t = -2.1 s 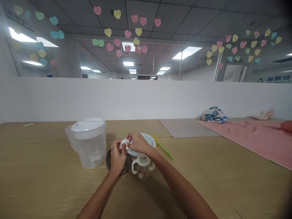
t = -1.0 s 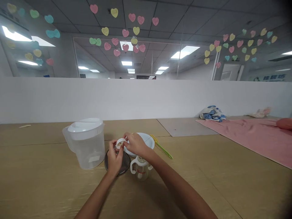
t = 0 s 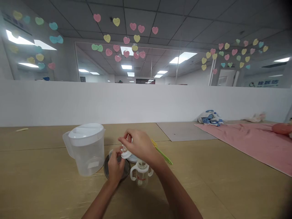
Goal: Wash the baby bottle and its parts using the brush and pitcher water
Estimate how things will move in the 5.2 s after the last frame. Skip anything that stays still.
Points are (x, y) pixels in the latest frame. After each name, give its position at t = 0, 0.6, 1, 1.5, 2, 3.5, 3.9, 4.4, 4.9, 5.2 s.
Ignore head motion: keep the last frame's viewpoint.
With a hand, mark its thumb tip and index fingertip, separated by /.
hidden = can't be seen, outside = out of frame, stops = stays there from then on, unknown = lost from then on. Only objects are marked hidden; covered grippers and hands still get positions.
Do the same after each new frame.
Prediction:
white screw collar ring: hidden (126, 150) (124, 152) (125, 150) (133, 146) (141, 162) stops
clear nipple with straw: (125, 148) (125, 148) (125, 147) (127, 146) (134, 142) (142, 157) stops
right hand: (120, 143)/(123, 145) (126, 143)/(132, 148) (126, 142)/(130, 149) (127, 139)/(130, 145) (134, 140)/(134, 139) (145, 161)/(146, 155) (145, 169)/(145, 163) (141, 179)/(137, 176) (145, 170)/(143, 169) (150, 160)/(149, 153)

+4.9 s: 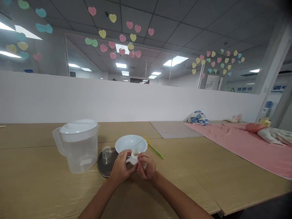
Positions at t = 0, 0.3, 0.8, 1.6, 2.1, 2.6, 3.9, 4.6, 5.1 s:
clear dome bottle cap: (107, 155) (107, 155) (107, 155) (107, 155) (105, 151) hidden (129, 150) (131, 148) (138, 151)
left hand: (136, 164)/(133, 155) (136, 163)/(135, 153) (138, 163)/(136, 157) (135, 164)/(134, 158) (115, 147)/(118, 145) (111, 151)/(111, 144) (126, 154)/(125, 150) (129, 157)/(132, 153) (132, 160)/(137, 156)
right hand: (140, 164)/(138, 162) (144, 154)/(143, 147) (138, 159)/(137, 147) (134, 156)/(136, 155) (133, 156)/(136, 154) (133, 158)/(135, 152) (132, 157)/(134, 148) (134, 156)/(139, 149) (137, 156)/(140, 144)

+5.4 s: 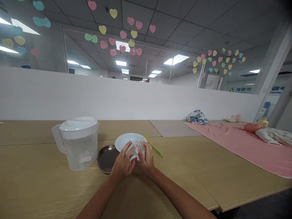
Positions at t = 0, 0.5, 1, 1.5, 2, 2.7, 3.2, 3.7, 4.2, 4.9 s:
left hand: (134, 158)/(135, 148) (132, 159)/(136, 147) (130, 159)/(136, 149) (133, 162)/(137, 152) (134, 164)/(138, 161) (134, 165)/(133, 170) (134, 164)/(130, 171) (138, 164)/(135, 148) stops
right hand: (140, 153)/(140, 143) (142, 154)/(142, 145) (143, 154)/(141, 149) (141, 155)/(140, 150) (141, 155)/(141, 152) (139, 156)/(141, 154) (139, 155)/(141, 152) (139, 155)/(140, 141) stops

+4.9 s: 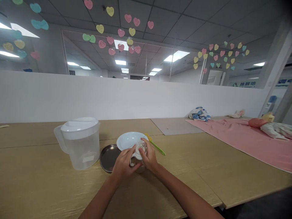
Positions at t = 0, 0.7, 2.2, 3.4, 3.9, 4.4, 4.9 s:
clear dome bottle cap: (141, 146) (141, 146) (142, 146) (145, 144) (147, 143) (153, 136) (142, 142)
right hand: (140, 149)/(141, 140) (140, 149)/(141, 140) (140, 150)/(141, 140) (145, 146)/(147, 136) (147, 145)/(150, 135) (152, 138)/(159, 132) (143, 143)/(144, 135)

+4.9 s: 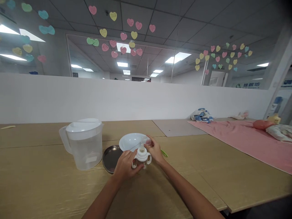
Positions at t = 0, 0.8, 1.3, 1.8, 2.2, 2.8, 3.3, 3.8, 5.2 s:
white screw collar ring: (142, 155) (142, 155) (140, 154) (142, 154) (142, 153) (142, 156) (142, 157) (142, 155) (140, 135)
clear nipple with straw: (142, 149) (142, 149) (141, 149) (143, 148) (142, 148) hidden hidden (142, 151) (141, 131)
clear dome bottle cap: (145, 143) (131, 145) stops
left hand: (142, 164)/(139, 151) (142, 164)/(139, 151) (141, 163)/(139, 151) (142, 164)/(139, 151) (143, 164)/(139, 150) (143, 165)/(139, 156) (144, 163)/(138, 155) (143, 164)/(140, 155) (132, 152)/(132, 148)
right hand: (145, 145)/(146, 136) (149, 141)/(145, 145) (143, 151)/(141, 149) (150, 135)/(148, 134) (146, 134)/(144, 135) (135, 162)/(140, 152) (138, 161)/(134, 148) (137, 148)/(139, 147) (141, 129)/(139, 130)

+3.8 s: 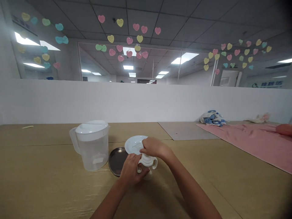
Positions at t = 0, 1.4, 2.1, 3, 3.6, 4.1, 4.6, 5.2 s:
white screw collar ring: (147, 159) (146, 138) (140, 143) (142, 142) (140, 149) (130, 152) stops
clear nipple with straw: (147, 155) (146, 134) (142, 139) (143, 138) (141, 146) (131, 147) (130, 149) (138, 148)
left hand: (149, 169)/(145, 159) (138, 155)/(138, 152) (139, 156)/(141, 153) (140, 157)/(142, 155) (139, 156)/(142, 156) (134, 152)/(129, 144) (132, 154)/(130, 147) (134, 154)/(132, 147)
right hand: (142, 152)/(145, 151) (146, 132)/(145, 132) (143, 134)/(144, 136) (144, 134)/(145, 135) (141, 142)/(141, 142) (129, 147)/(132, 146) (129, 150)/(130, 150) (136, 147)/(135, 149)

